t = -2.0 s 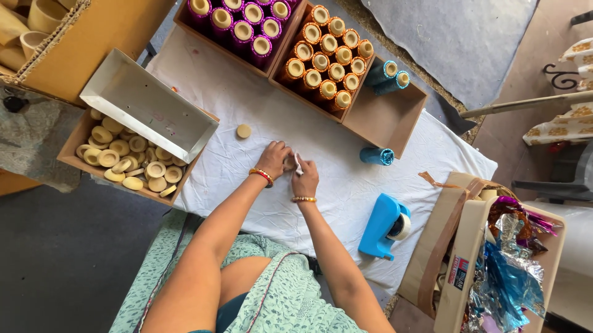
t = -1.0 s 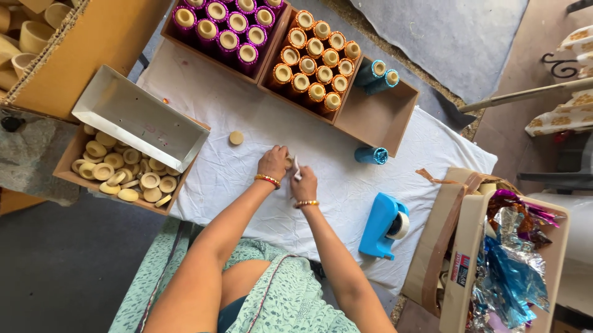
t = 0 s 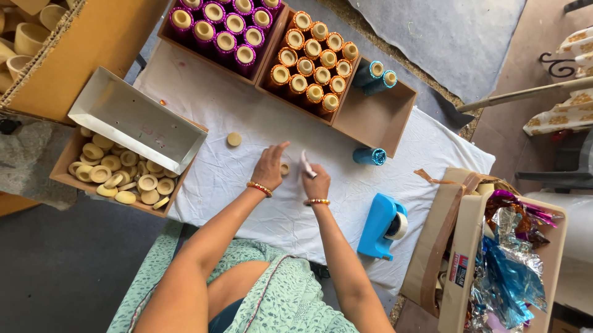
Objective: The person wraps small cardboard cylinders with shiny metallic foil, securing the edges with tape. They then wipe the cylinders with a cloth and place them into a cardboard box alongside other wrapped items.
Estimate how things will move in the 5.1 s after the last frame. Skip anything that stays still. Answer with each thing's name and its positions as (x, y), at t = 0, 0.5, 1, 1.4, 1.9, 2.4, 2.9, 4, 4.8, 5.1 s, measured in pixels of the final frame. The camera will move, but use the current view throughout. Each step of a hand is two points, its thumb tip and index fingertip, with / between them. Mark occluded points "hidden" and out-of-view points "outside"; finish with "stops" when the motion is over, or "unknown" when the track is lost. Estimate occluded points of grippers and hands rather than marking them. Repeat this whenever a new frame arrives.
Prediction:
small pale pink cloth: (307, 166) (291, 169) (300, 173) stops
round beige end cap: (284, 169) (284, 169) (285, 170) (298, 185) (386, 158) (380, 158) (380, 158) (385, 155) (380, 158) (379, 158)
left hand: (280, 171)/(291, 145) (283, 166)/(287, 141) (289, 170)/(281, 157) (295, 179)/(297, 179) (277, 170)/(279, 168) stops
right hand: (299, 174)/(302, 166) (293, 178)/(292, 166) (301, 187)/(304, 173) (297, 191)/(302, 178) (383, 161)/(393, 153) (373, 163)/(379, 152) (374, 162)/(380, 150) (386, 155)/(390, 155) (377, 163)/(378, 159) (377, 165)/(376, 157)

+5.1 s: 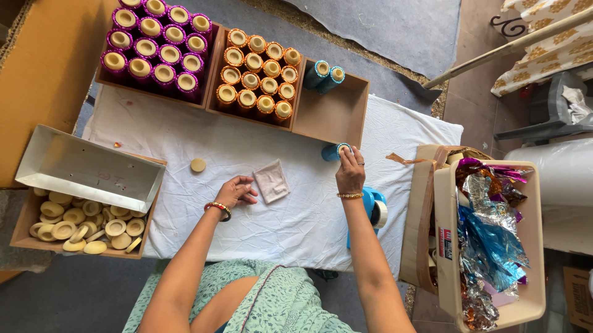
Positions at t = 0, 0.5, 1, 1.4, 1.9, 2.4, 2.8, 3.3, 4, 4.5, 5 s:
round beige end cap: (344, 150) (344, 152) (344, 149) (343, 150) (341, 154) (341, 170) (358, 100) (346, 81) (358, 85) stops
blue foil-wrapped cylinder: (335, 152) (335, 152) (336, 151) (336, 151) (336, 153) (338, 157) (351, 102) (340, 85) (350, 91) stops
left hand: (249, 185)/(252, 181) (248, 185)/(252, 181) (248, 184)/(251, 180) (248, 185)/(251, 180) (246, 185)/(249, 180) (246, 184)/(248, 180) (244, 182)/(247, 180) (244, 183)/(248, 182) (246, 182)/(250, 181) (272, 191)/(272, 200) outside
right hand: (344, 157)/(341, 149) (345, 160)/(345, 149) (330, 163)/(344, 142) (323, 159)/(342, 146) (325, 155)/(343, 147) (326, 164)/(345, 155) (340, 105)/(359, 97) (330, 88)/(347, 78) (337, 95)/(370, 72) (315, 171)/(331, 149) (291, 210)/(289, 195)

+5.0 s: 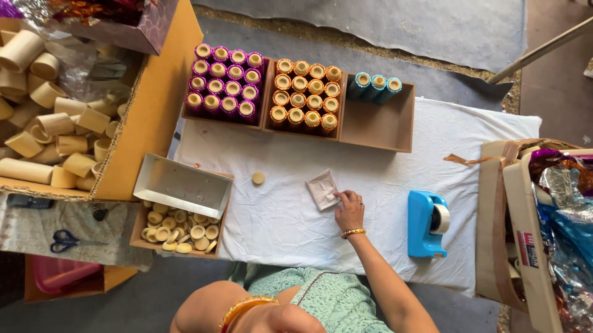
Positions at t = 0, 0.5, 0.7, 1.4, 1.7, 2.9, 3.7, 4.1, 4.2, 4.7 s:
left hand: outside (285, 299)/(291, 295) (247, 316)/(246, 305) (234, 206)/(241, 215) (266, 230)/(262, 233) (65, 143)/(53, 143) (111, 160)/(100, 152) (127, 155)/(132, 140) (137, 152)/(140, 142) (129, 153)/(134, 144)
right hand: (339, 208)/(335, 193) (341, 206)/(337, 192) (342, 205)/(337, 192) (336, 201)/(332, 189) (330, 197)/(336, 183) (308, 218)/(315, 181) (306, 217)/(311, 176) (312, 216)/(317, 176) (312, 216)/(317, 176) (315, 216)/(322, 177)

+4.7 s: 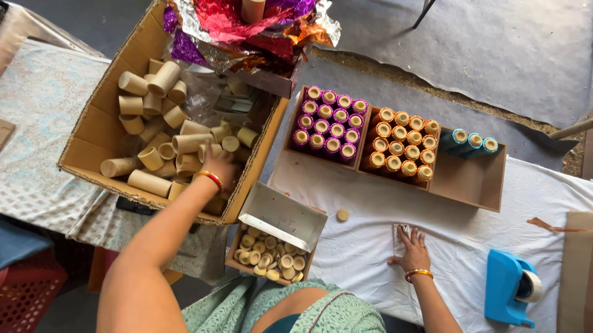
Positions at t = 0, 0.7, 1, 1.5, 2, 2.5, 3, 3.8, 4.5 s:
small pale pink cloth: (401, 234) (401, 234) (401, 234) (401, 234) (401, 234) (399, 242) (405, 234) (416, 244) (426, 252)
plain cardboard cylinder: hidden hidden hidden (208, 153) (405, 262) (428, 257) (403, 247) (393, 249) (404, 248)
left hand: (230, 178)/(233, 169) (224, 185)/(223, 167) (221, 179)/(223, 164) (219, 168)/(199, 150) (409, 266)/(400, 243) (403, 264)/(405, 251) (407, 246)/(403, 241) (420, 252)/(413, 251) (428, 250)/(429, 242)
right hand: (388, 264)/(399, 226) (388, 266)/(400, 229) (388, 267)/(400, 230) (378, 267)/(392, 234) (390, 272)/(414, 243) (435, 259)/(439, 262) (408, 256)/(411, 258) (404, 261)/(407, 260) (413, 261)/(416, 260)

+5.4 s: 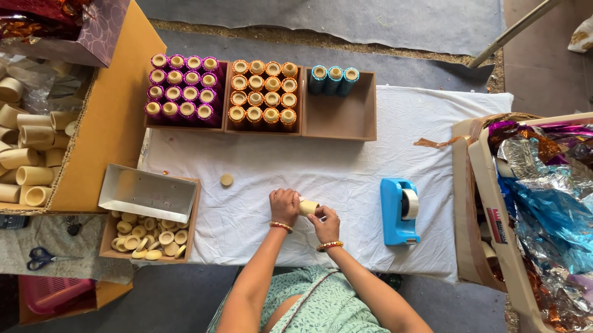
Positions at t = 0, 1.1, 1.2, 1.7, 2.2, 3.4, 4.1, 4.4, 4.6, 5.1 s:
small pale pink cloth: hidden hidden hidden hidden hidden hidden (297, 194) (299, 193) (317, 196) (309, 202)
plain cardboard cylinder: (304, 206) (311, 210) (310, 213) (309, 210) (309, 206) (313, 204) (311, 196) (312, 196) (314, 200) (312, 208)
left hand: (299, 195)/(300, 197) (308, 197)/(307, 202) (308, 200)/(306, 204) (309, 198)/(307, 204) (307, 195)/(307, 201) (314, 192)/(312, 200) (299, 199)/(296, 185) (291, 195)/(297, 184) (311, 190)/(315, 186) (307, 196)/(308, 198)
right hand: (309, 216)/(315, 213) (312, 223)/(319, 220) (312, 225)/(319, 222) (312, 220)/(318, 217) (313, 216)/(320, 211) (316, 216)/(319, 211) (319, 207)/(324, 205) (320, 206)/(325, 204) (321, 205)/(323, 204) (314, 218)/(319, 215)

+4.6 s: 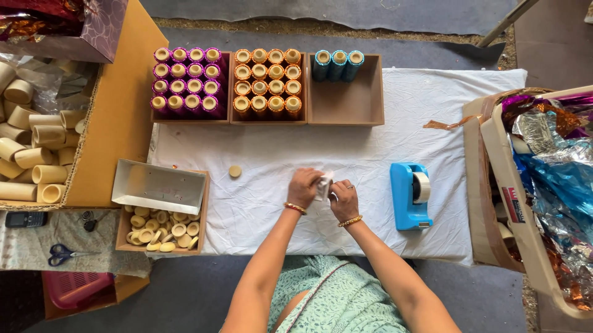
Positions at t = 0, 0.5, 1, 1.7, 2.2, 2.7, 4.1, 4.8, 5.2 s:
small pale pink cloth: (323, 184) (316, 190) (320, 184) (316, 185) (320, 184) (325, 183) (331, 189) (336, 183) (320, 188)
left hand: (317, 178)/(321, 174) (314, 184)/(315, 186) (317, 179)/(318, 181) (315, 180)/(316, 184) (327, 175)/(333, 179) (319, 185)/(318, 174) (324, 185)/(325, 187) (329, 180)/(331, 182) (317, 181)/(319, 184)
right hand: (328, 193)/(330, 191) (322, 207)/(327, 203) (322, 204)/(329, 202) (326, 204)/(332, 199) (329, 195)/(333, 193) (329, 199)/(334, 197) (327, 204)/(332, 200) (331, 200)/(335, 198) (328, 206)/(335, 203)

